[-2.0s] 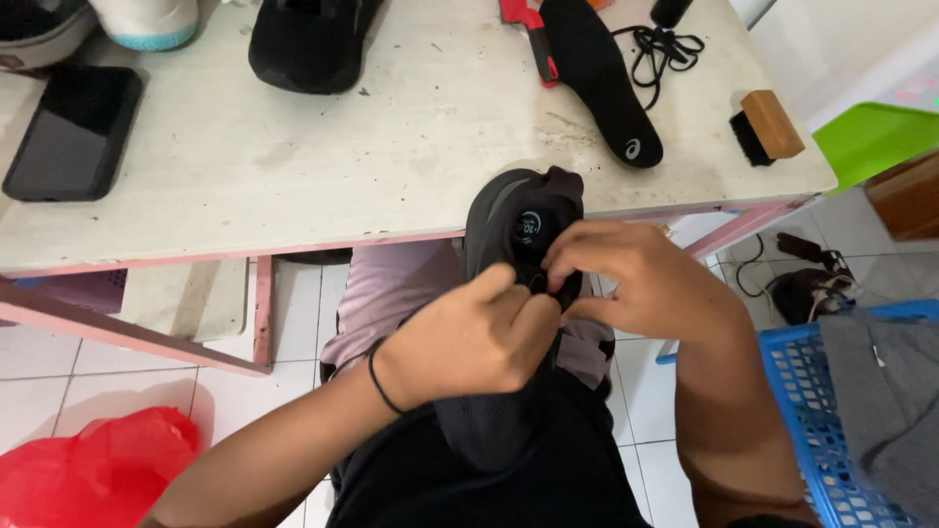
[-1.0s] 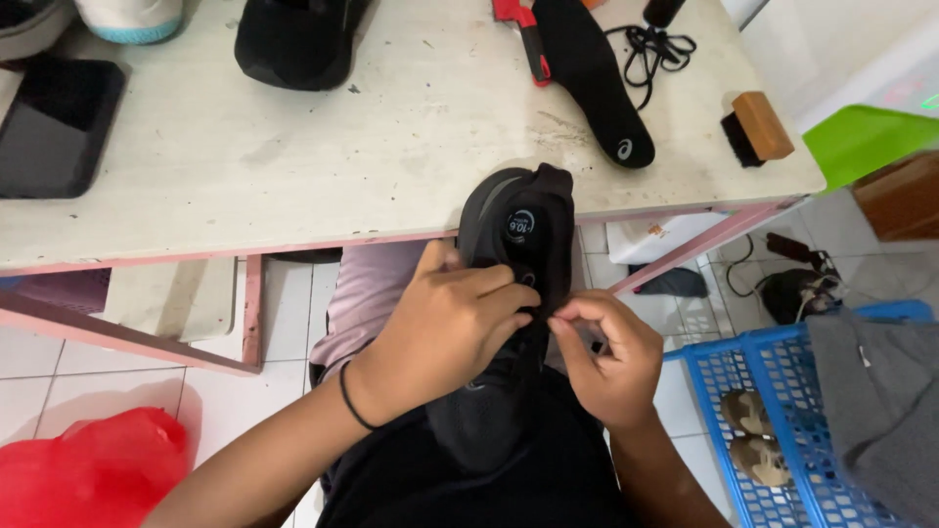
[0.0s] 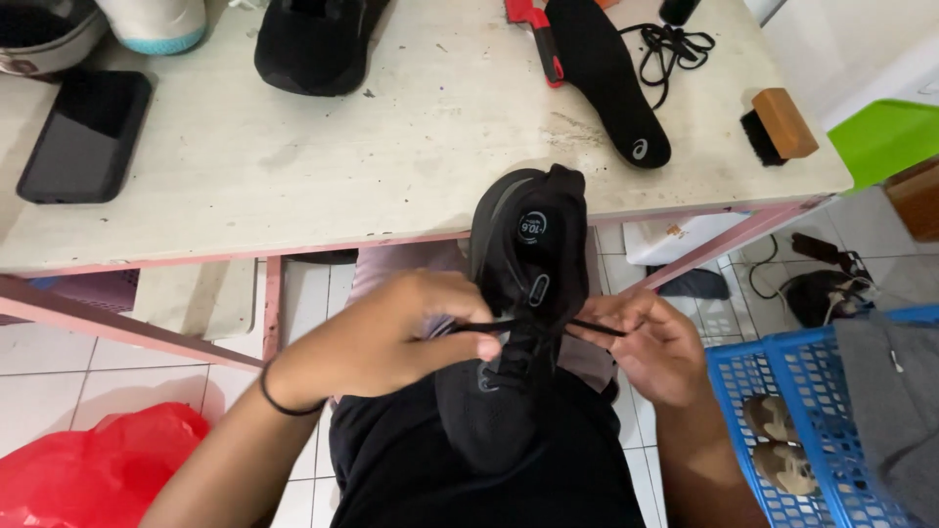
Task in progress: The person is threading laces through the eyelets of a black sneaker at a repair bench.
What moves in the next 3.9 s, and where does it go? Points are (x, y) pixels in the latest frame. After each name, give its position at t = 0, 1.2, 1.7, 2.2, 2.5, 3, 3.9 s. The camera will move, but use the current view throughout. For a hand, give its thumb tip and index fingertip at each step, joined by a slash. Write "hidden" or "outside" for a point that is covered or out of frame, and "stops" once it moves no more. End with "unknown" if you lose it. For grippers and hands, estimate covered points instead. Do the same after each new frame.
black shoelace: (525, 329) (580, 319) (580, 321) (571, 318) (528, 339) stops
left hand: (498, 346)/(497, 354) (521, 292)/(509, 296) (496, 325)/(488, 319) (521, 279)/(538, 258) (544, 302)/(513, 299) (544, 288)/(530, 301) (498, 302)/(494, 317)
right hand: (625, 332)/(631, 333) (767, 341)/(757, 340) unknown

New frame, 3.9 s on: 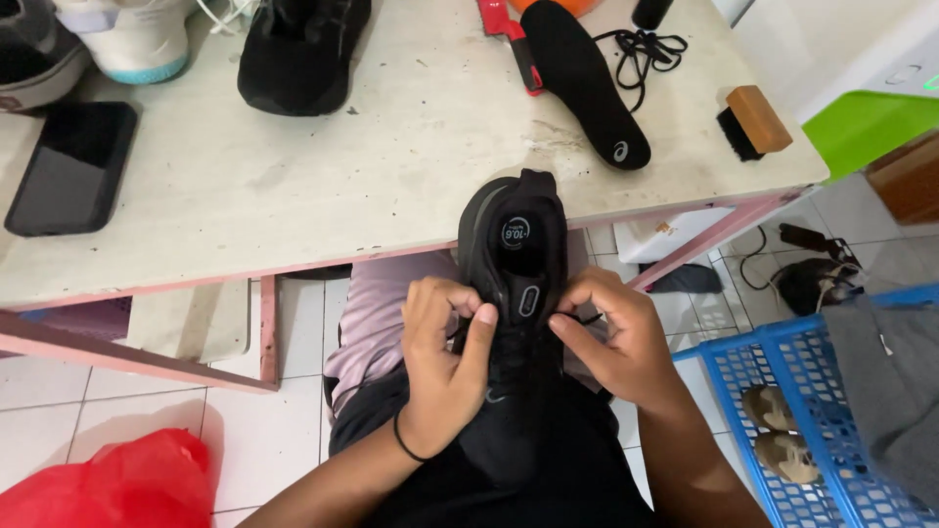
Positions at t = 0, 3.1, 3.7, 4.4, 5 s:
black sneaker: (512, 326) hidden (506, 347) (510, 335) (510, 335)
black shoelace: (516, 334) hidden (512, 355) (520, 351) (519, 352)

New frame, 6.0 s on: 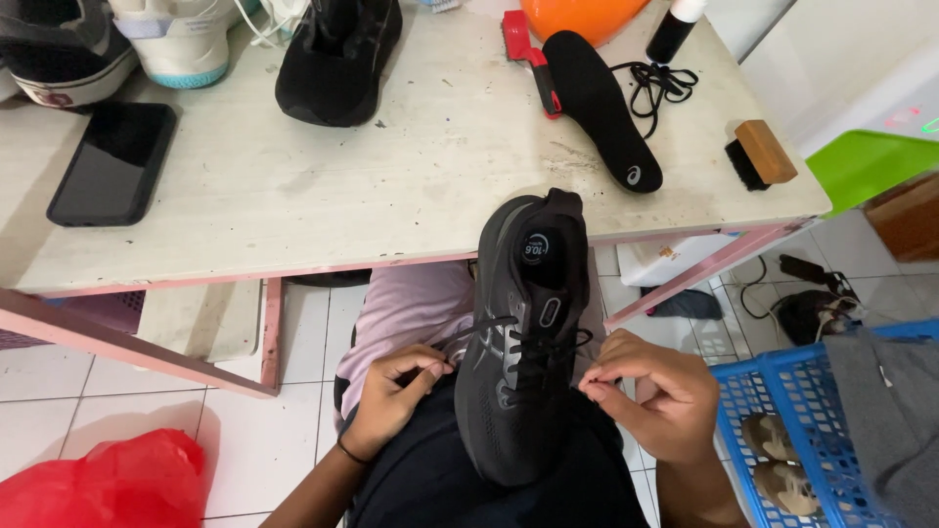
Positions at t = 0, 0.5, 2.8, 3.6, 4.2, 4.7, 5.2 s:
black sneaker: (524, 337) (524, 337) (524, 337) (524, 337) (524, 337) (534, 350) (502, 339)
black shoelace: (533, 352) (532, 352) (528, 345) (551, 339) (560, 341) (522, 360) (504, 343)
left hand: (440, 365)/(452, 371) (440, 366)/(451, 372) (441, 363)/(449, 371) (435, 364)/(442, 373) (445, 360)/(452, 370) (468, 350)/(465, 333) (472, 345)/(461, 323)

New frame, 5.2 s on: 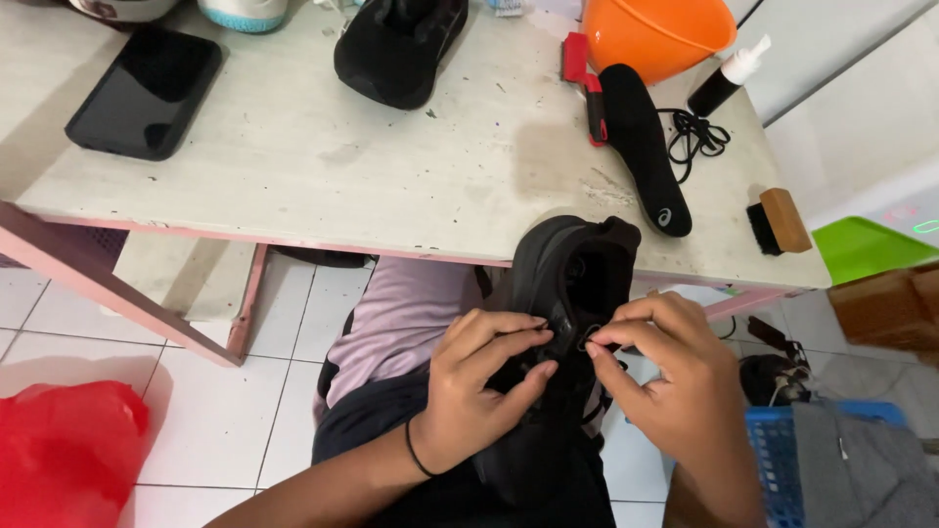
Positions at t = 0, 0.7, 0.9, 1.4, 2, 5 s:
black shoelace: (578, 361) (592, 362) (596, 363) (596, 387) (589, 370) hidden
left hand: (555, 358)/(548, 336) (568, 369)/(561, 347) stops
right hand: (590, 343)/(598, 342) (594, 326)/(605, 349) (602, 327)/(610, 348) (584, 404)/(605, 424) (589, 363)/(600, 379) unknown

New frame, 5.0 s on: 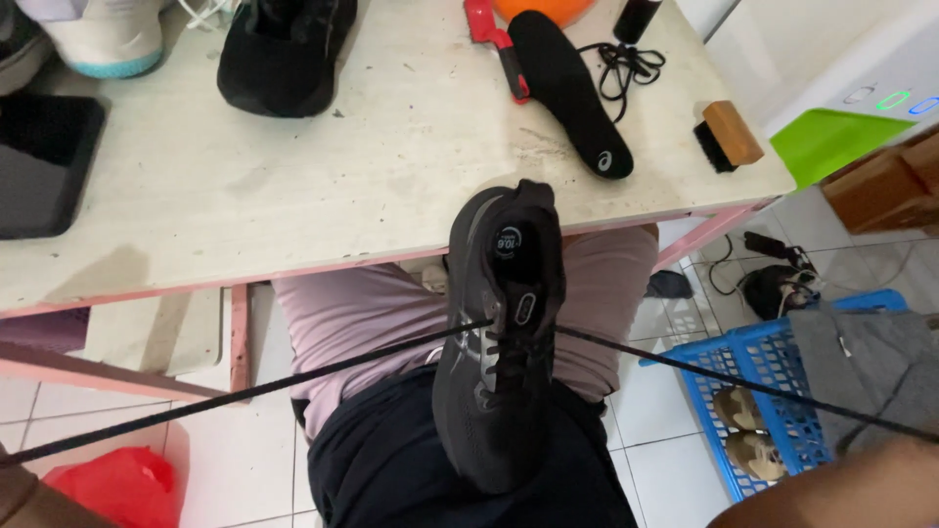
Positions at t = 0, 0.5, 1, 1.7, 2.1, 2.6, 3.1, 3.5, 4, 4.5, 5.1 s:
black sneaker: hidden (486, 327) (474, 325) (508, 319) (515, 328) (528, 332) (537, 336) (538, 339) (538, 338) (532, 331) (473, 340)
black shoelace: hidden (495, 339) (484, 327) (526, 325) (548, 324) (564, 321) (573, 320) (568, 312) (565, 310) (565, 310) (471, 317)

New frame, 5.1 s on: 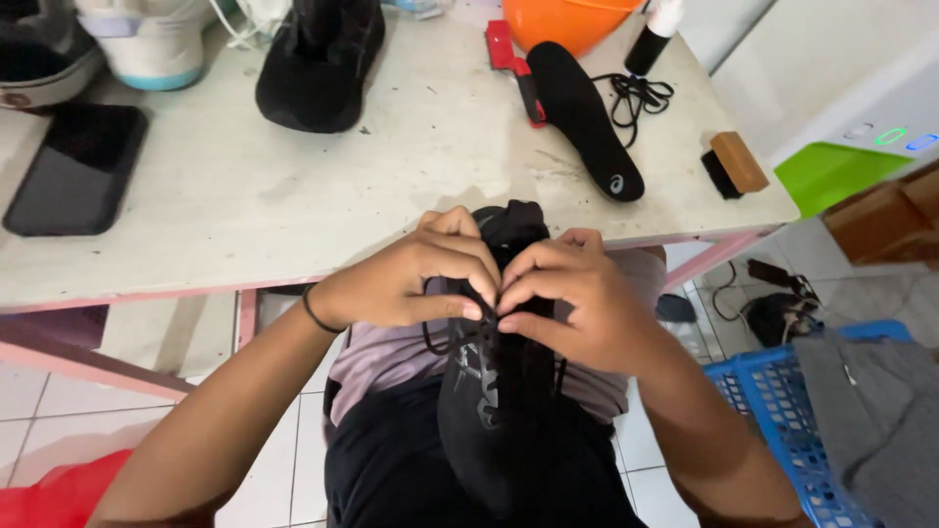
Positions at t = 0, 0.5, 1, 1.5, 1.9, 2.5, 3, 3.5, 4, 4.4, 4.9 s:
black shoelace: (502, 334) (502, 328) (498, 326) (528, 295) (556, 289) (548, 298) (517, 324) (518, 315) (519, 323) (530, 327) (540, 328)
left hand: (490, 316)/(494, 312) (491, 318)/(495, 306) (489, 318)/(494, 307) (481, 327)/(482, 313) (480, 325)/(483, 312) (495, 308)/(501, 302) (496, 308)/(498, 301) (495, 306)/(501, 300) (356, 185)/(351, 170) (534, 296)/(497, 303) (489, 310)/(505, 312)
right hand: (496, 311)/(506, 315) (499, 298)/(511, 293) (498, 311)/(509, 316) (630, 219)/(634, 212) (817, 163)/(821, 156) (680, 239)/(668, 221) (519, 292)/(538, 299) (525, 282)/(547, 284) (616, 296)/(620, 283) (583, 315)/(588, 309) (576, 328)/(574, 325)

